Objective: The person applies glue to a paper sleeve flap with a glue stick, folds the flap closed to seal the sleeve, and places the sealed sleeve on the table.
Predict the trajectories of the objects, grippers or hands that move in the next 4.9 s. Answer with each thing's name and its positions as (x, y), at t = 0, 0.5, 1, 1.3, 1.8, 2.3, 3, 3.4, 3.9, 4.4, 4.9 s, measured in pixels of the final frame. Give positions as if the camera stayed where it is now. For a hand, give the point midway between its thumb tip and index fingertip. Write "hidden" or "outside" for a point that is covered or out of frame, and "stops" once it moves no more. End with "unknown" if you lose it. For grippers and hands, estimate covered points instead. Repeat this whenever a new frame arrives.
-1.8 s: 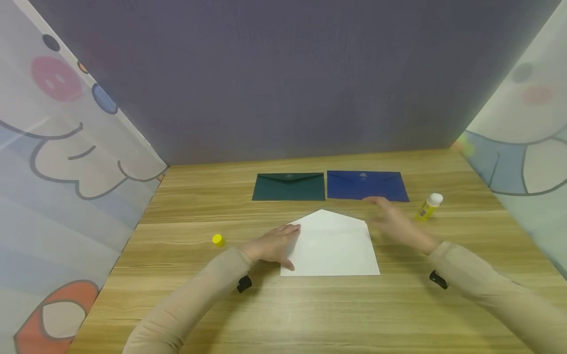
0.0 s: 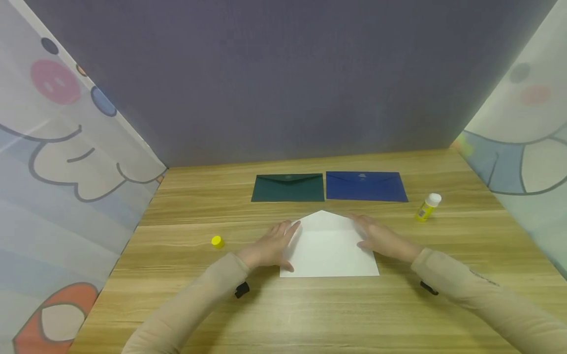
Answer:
left hand: (296, 250) (296, 252) (297, 258) stops
right hand: (357, 232) (355, 238) (357, 244) (357, 246) (359, 249) (344, 254) (319, 263) (324, 264) (342, 265) (338, 266) (321, 267)

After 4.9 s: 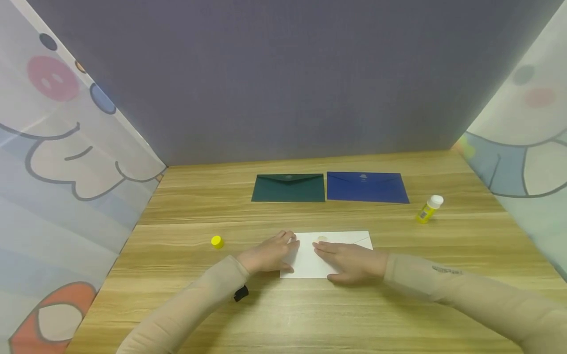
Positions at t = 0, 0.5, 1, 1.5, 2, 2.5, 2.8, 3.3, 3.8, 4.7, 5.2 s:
left hand: (297, 262) (297, 261) (297, 262) (297, 262) (297, 262) (296, 261) (296, 262) (296, 261) (296, 261) (293, 256) (284, 249)
right hand: (322, 268) (315, 266) (333, 263) (351, 263) (338, 267) (316, 265) (316, 264) (332, 261) (352, 261) (359, 248) (375, 243)

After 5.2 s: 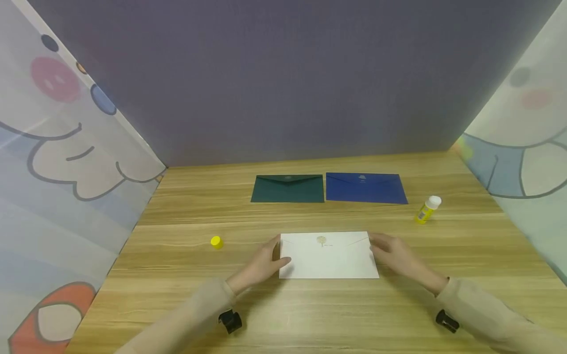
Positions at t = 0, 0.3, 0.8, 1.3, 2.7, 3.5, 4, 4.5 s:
white paper envelope: (327, 255) (327, 254) (328, 254) (325, 239) (288, 178) (289, 182) stops
left hand: (284, 249) (284, 250) (280, 245) (277, 235) (250, 175) (254, 187) (257, 190) (259, 193)
right hand: (373, 244) (373, 248) (377, 247) (373, 231) (323, 180) (321, 183) (320, 187) (319, 187)

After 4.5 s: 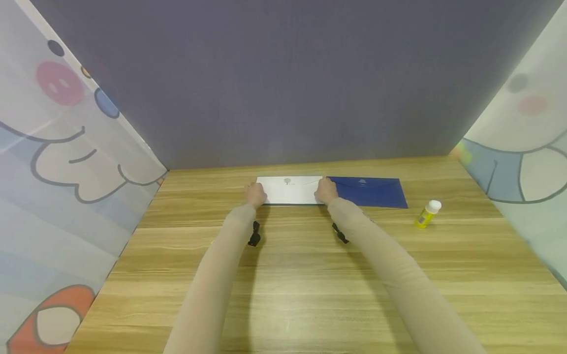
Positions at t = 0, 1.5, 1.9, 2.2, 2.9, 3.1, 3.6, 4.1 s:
yellow and white glue stick: (428, 214) (428, 214) (428, 214) (428, 214) (428, 213) (428, 213) (425, 207) (400, 202)
left hand: (259, 197) (295, 211) (287, 225) (283, 234) (276, 245) (276, 246) (278, 248) (288, 245)
right hand: (319, 192) (393, 179) (442, 188) (452, 202) (431, 215) (431, 215) (430, 207) (403, 202)

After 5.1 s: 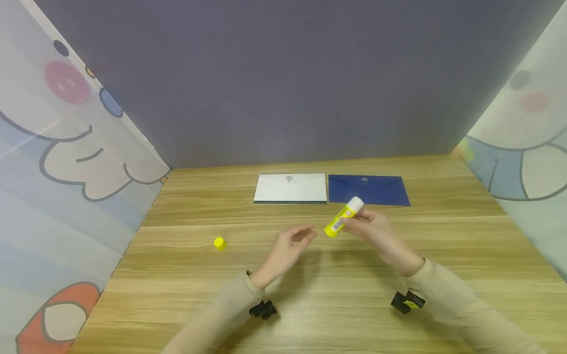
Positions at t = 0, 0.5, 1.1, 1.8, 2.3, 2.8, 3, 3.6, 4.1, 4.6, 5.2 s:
yellow and white glue stick: (344, 216) (335, 221) (334, 223) (336, 222) (334, 226) stops
left hand: (315, 234) (323, 240) stops
right hand: (345, 220) (334, 223) stops

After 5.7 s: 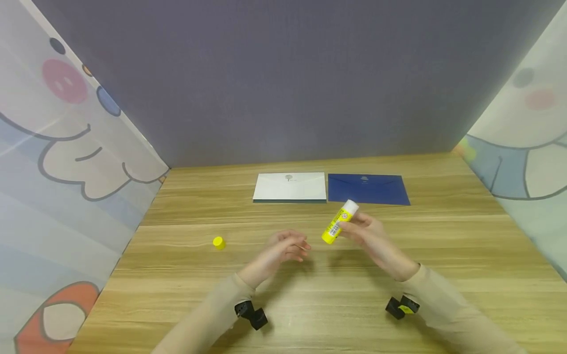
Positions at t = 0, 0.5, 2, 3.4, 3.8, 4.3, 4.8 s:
yellow and white glue stick: (340, 222) (347, 222) (356, 234) (344, 233) (342, 235) (339, 237) (337, 239)
yellow glue stick cap: (219, 243) (219, 243) (219, 241) (291, 227) (305, 232) (311, 235) (312, 236)
left hand: (306, 244) (257, 232) (215, 246) (287, 230) (302, 236) (308, 239) (310, 241)
right hand: (340, 223) (347, 224) (353, 237) (343, 239) (340, 241) (336, 244) (334, 244)

